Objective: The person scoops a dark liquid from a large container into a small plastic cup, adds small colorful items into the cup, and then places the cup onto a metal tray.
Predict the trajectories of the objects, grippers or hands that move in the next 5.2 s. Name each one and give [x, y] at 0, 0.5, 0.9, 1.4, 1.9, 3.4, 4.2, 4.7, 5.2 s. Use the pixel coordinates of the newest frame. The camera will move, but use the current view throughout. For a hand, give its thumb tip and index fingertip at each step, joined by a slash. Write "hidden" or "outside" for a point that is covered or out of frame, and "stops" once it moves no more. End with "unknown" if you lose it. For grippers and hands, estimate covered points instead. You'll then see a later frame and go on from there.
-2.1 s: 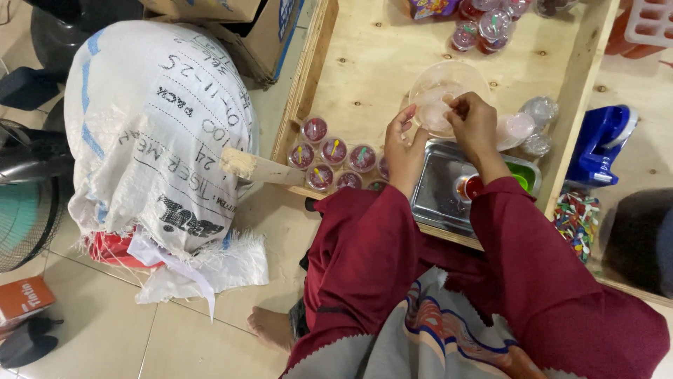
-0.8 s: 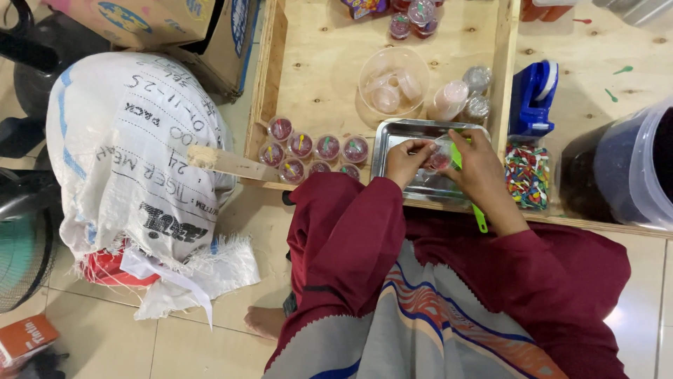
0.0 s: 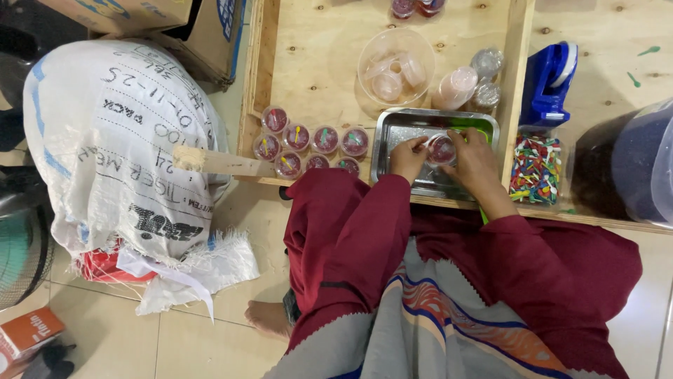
left hand: [430, 150]/[428, 139] [433, 150]/[429, 141] [430, 150]/[430, 136] [430, 149]/[431, 131] [445, 172]/[437, 134] [438, 172]/[437, 140] [439, 173]/[436, 139] [437, 182]/[441, 155] [437, 171]/[438, 163]
right hand: [442, 166]/[450, 133] [442, 166]/[444, 131] [442, 169]/[444, 132] [439, 168]/[445, 130] [459, 162]/[449, 135] [455, 161]/[450, 142] [451, 164]/[451, 143] [456, 170]/[447, 155] [457, 172]/[448, 163]

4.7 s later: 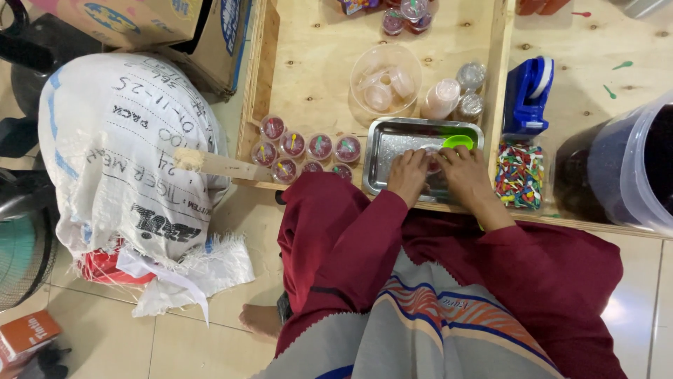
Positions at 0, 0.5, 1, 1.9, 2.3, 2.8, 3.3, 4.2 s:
left hand: [428, 185]/[430, 159] [428, 174]/[428, 167] [427, 176]/[429, 164] [439, 173]/[438, 168] [454, 161]/[448, 173] [504, 180]/[520, 169] [505, 178]/[516, 168] [513, 181]/[513, 168]
right hand: [445, 173]/[436, 159] [446, 174]/[438, 166] [444, 174]/[437, 165] [448, 188]/[449, 181] [517, 179]/[526, 175] [513, 198]/[516, 190] [519, 187]/[521, 183] [524, 174]/[526, 172]

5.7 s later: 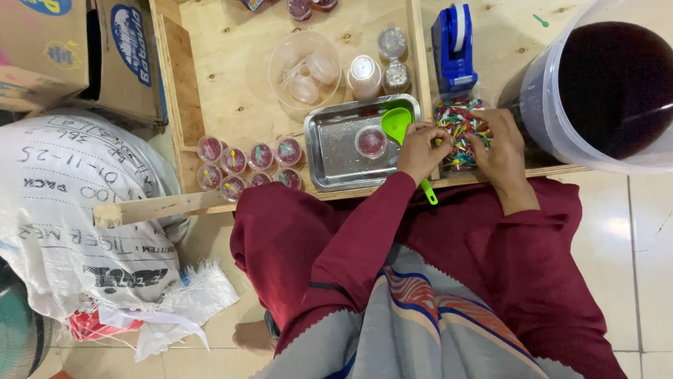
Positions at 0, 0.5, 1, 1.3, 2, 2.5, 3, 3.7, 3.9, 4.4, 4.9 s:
tiny yellow spoon: [446, 139] [457, 137] [454, 134] [455, 135] [441, 133] [364, 139] stops
left hand: [447, 142]/[447, 143] [444, 136]/[448, 137] [449, 135]/[450, 129] [450, 136]/[448, 130] [435, 131]/[436, 129] [344, 134]/[340, 126] [365, 139]/[362, 136] [365, 136]/[363, 134] [361, 133]/[361, 131] [400, 124]/[400, 109] [439, 123]/[438, 96]
right hand: [467, 133]/[472, 115] [460, 134]/[464, 133] [458, 137]/[459, 136] [458, 139]/[462, 133] [447, 134]/[449, 133] [374, 134]/[383, 137] [377, 139]/[384, 141] [379, 147]/[381, 145] [382, 146]/[383, 143] [471, 88]/[474, 79] [459, 74]/[467, 77]

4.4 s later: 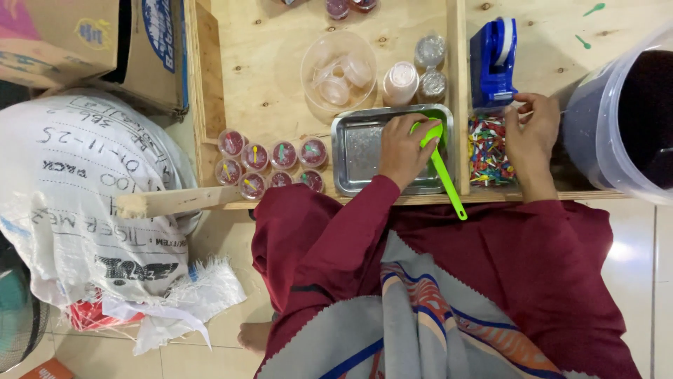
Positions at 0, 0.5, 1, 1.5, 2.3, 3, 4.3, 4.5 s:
strip of clear tape: hidden hidden hidden [496, 105] [476, 117] [427, 141] [397, 152] [397, 152]
left hand: [435, 137]/[437, 122] [471, 138]/[474, 111] [473, 137]/[480, 103] [479, 117]/[497, 100] [471, 121]/[466, 118] [419, 147]/[417, 142] [394, 159]/[382, 144] [397, 160]/[384, 146]
right hand: [512, 106]/[517, 98] [498, 91]/[506, 95] [500, 106]/[495, 108] [495, 111]/[491, 116] [486, 122]/[484, 113] [444, 141]/[440, 137] [405, 151]/[410, 148] [404, 151]/[409, 148]

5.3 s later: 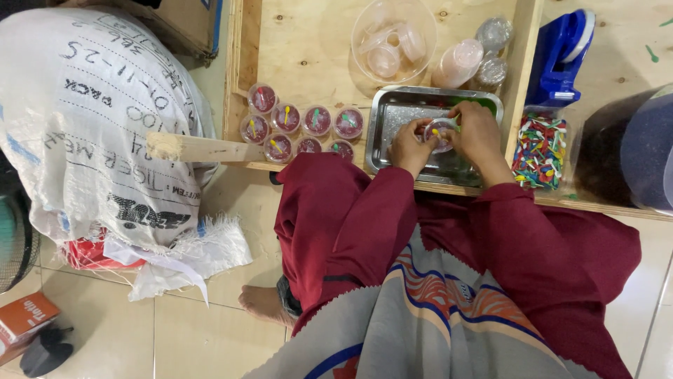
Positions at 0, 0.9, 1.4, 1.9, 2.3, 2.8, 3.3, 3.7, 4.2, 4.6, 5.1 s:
small cup of dark red liquid: [440, 136] [439, 137] [438, 138] [400, 107] [316, 86] [287, 78] [286, 80] stops
clear round cup lid: [440, 134] [439, 135] [438, 136] [400, 104] [315, 84] [286, 76] [286, 78] stops
tiny yellow spoon: [437, 134] [437, 135] [437, 136] [399, 103] [314, 82] [284, 75] [283, 77] [283, 78] stops
left hand: [438, 140]/[430, 125] [435, 139]/[430, 122] [436, 141]/[431, 124] [386, 102]/[384, 80] [278, 111]/[265, 91] [282, 114]/[269, 91] [279, 116]/[272, 95] [289, 116]/[273, 95] [274, 112]/[266, 90] [289, 96]/[284, 77] [413, 113]/[415, 103]
right hand: [447, 134]/[453, 119] [453, 125]/[452, 121] [449, 130]/[448, 125] [412, 95]/[416, 90] [322, 74]/[327, 70] [293, 67]/[298, 64] [292, 71]/[296, 69] [292, 74]/[299, 72] [297, 73]/[301, 65] [357, 117]/[356, 107] [434, 143]/[427, 135]

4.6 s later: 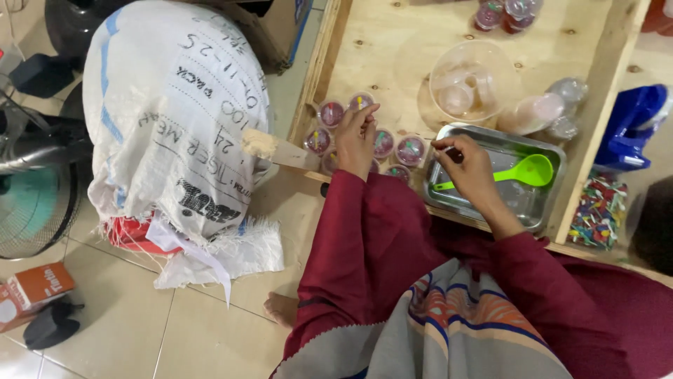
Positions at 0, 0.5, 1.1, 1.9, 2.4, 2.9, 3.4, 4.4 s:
empty clear plastic cup: [547, 107] [547, 107] [547, 107] [547, 107] [538, 113] [543, 112] [555, 108] [504, 170]
left hand: [374, 123]/[377, 105] [503, 160]/[507, 151] [486, 164]/[494, 152] [508, 166]/[506, 131] [517, 157]/[514, 109] [516, 154]/[513, 105] [516, 156]/[510, 107] [517, 193]/[509, 151]
right hand: [435, 153]/[436, 143] [498, 189]/[492, 180] [479, 188]/[477, 185] [578, 204]/[580, 184] [530, 125]/[567, 94] [534, 122]/[560, 98] [548, 115]/[572, 95] [532, 241]/[563, 226]

